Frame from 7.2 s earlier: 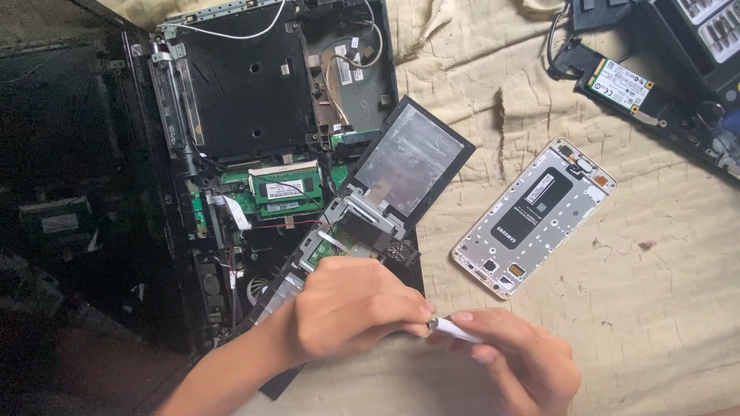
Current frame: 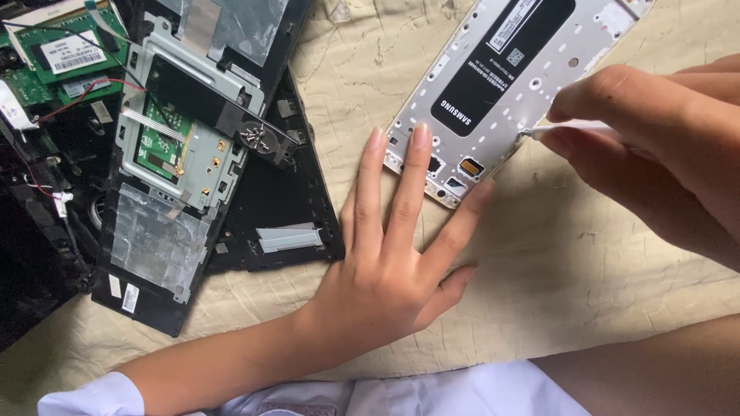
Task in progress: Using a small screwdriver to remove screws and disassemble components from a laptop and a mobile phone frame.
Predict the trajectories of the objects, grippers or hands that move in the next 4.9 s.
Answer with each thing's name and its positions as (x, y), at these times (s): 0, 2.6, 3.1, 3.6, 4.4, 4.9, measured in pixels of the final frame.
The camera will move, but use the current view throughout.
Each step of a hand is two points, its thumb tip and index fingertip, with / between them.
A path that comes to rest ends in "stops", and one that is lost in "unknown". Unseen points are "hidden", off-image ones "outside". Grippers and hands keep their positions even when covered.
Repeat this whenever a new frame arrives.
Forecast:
left hand: (476, 262)/(485, 183) (471, 254)/(470, 179) (472, 265)/(467, 181) (471, 267)/(461, 180) (460, 269)/(453, 179) (462, 267)/(454, 175)

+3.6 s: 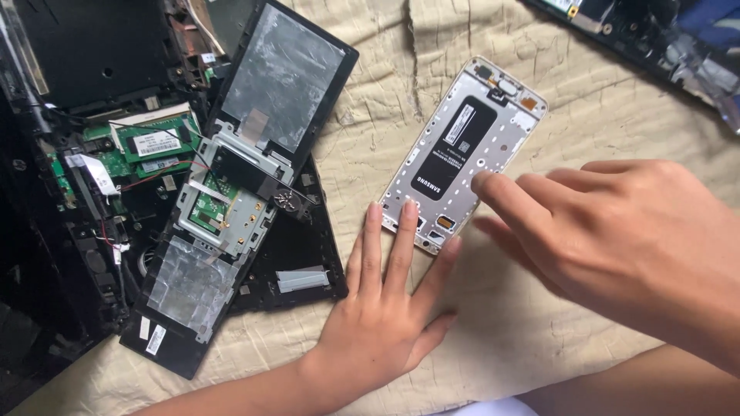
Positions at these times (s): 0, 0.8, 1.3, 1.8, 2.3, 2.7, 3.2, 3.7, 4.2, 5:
small white screwdriver: hidden hidden hidden hidden hidden (491, 188) (499, 188) (509, 187) (516, 183) (516, 183)
left hand: (460, 316)/(454, 237) (452, 315)/(448, 236) (453, 313)/(449, 233) (452, 309)/(451, 229) (452, 311)/(450, 231) (452, 312)/(449, 231) (451, 310)/(449, 228) (451, 308)/(448, 223) (450, 305)/(444, 223) (447, 303)/(440, 220)
right hand: (492, 222)/(501, 184) (522, 225)/(507, 197) (520, 218)/(513, 195) (524, 207)/(504, 176) (519, 210)/(510, 181) (514, 202)/(526, 186) (518, 202)/(517, 181) (515, 200)/(512, 166) (517, 187)/(502, 158) (517, 188)/(504, 168)

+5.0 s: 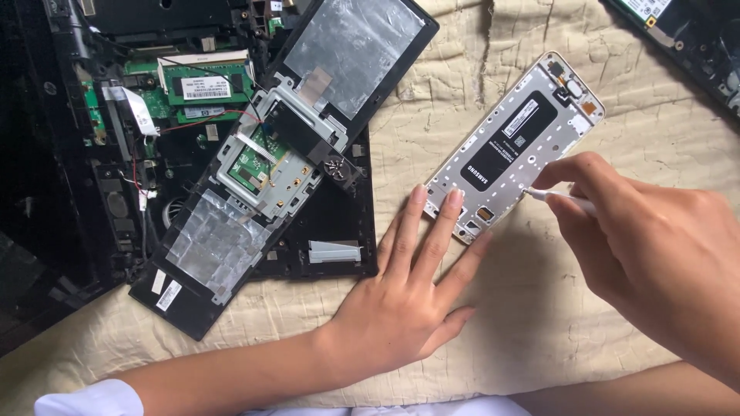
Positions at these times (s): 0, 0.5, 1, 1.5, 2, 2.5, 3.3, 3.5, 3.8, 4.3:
small white screwdriver: (567, 201) (560, 201) (569, 196) (543, 189) (542, 183) (588, 130) (405, 133) (395, 155) (397, 161) (391, 173)
left hand: (476, 311)/(486, 229) (475, 313)/(485, 232) (479, 315)/(489, 234) (480, 312)/(491, 231) (479, 312)/(492, 230) (475, 316)/(489, 238) (474, 315)/(489, 238) (474, 316)/(486, 243) (474, 313)/(486, 244) (471, 310)/(474, 250)
right hand: (567, 206)/(555, 185) (560, 209)/(550, 175) (556, 200)/(557, 169) (554, 203)/(549, 183) (551, 203)/(537, 170) (559, 142)/(544, 131) (404, 154)/(397, 156) (404, 169)/(391, 163) (403, 175)/(390, 168) (395, 194)/(379, 174)

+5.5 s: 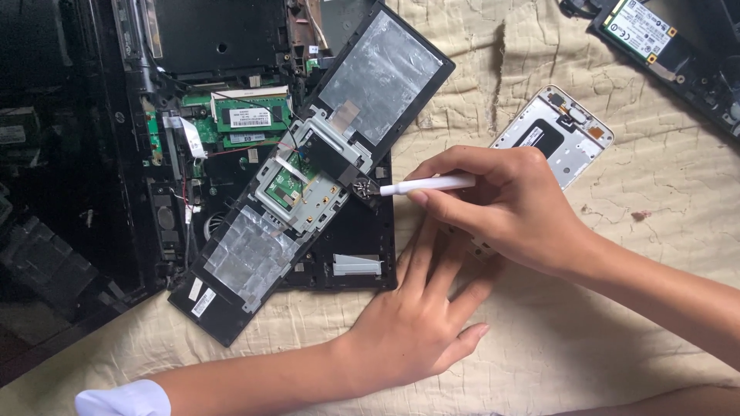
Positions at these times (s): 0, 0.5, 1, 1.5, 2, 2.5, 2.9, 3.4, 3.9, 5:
small white screwdriver: (425, 185) (425, 189) (443, 195) (552, 302) (547, 338) (548, 333) (547, 334) (555, 339) (548, 337) (551, 334)
left hand: (483, 325)/(498, 258) (483, 327)/(499, 256) (482, 326)/(497, 268) (502, 346)/(509, 305) (506, 352)/(512, 335) (512, 363)/(519, 334) (503, 354)/(511, 342) (487, 350)/(504, 335) (489, 344)/(497, 337) (484, 340)/(495, 329)
right hand: (423, 205)/(411, 188) (423, 207)/(413, 195) (463, 191)/(449, 222) (586, 299)/(568, 324) (552, 341)/(548, 366) (545, 331)/(544, 357) (543, 336)/(544, 357) (556, 354)/(545, 349) (557, 355)/(539, 346) (564, 356)/(542, 334)

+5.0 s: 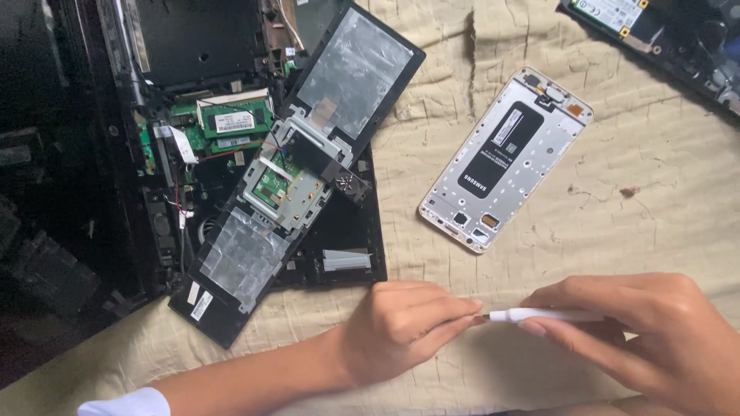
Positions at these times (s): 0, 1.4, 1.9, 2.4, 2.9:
small white screwdriver: (538, 314) (559, 281) (526, 253) (520, 256) (516, 258)
left hand: (468, 322)/(477, 310) (487, 342)/(498, 313) (491, 333)/(522, 300) (492, 336)/(518, 301) (491, 335)/(514, 301)
right hand: (557, 338)/(535, 317) (588, 305)/(570, 271) (585, 292)/(551, 248) (578, 288)/(542, 253) (573, 293)/(540, 254)

